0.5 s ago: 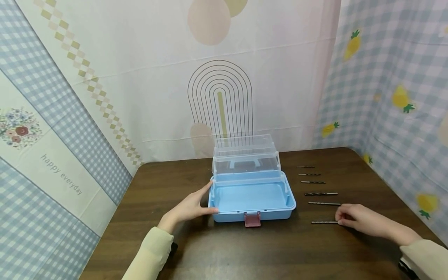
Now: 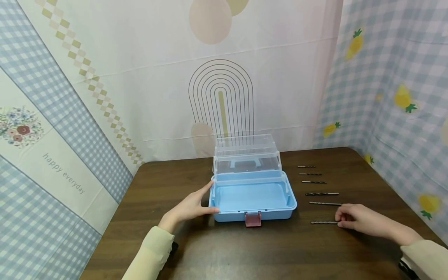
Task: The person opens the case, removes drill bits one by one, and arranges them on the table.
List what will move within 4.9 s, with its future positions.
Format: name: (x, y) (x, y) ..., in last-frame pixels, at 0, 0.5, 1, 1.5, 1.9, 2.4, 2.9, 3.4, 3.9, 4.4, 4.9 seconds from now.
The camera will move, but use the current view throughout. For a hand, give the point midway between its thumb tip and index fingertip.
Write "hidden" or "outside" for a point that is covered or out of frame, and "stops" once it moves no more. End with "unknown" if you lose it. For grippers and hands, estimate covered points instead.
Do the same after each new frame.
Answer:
right hand: (338, 223) (337, 222) (337, 222) (338, 220) (340, 217) (337, 194) (314, 178) (299, 180) (287, 178) (279, 182) (278, 190)

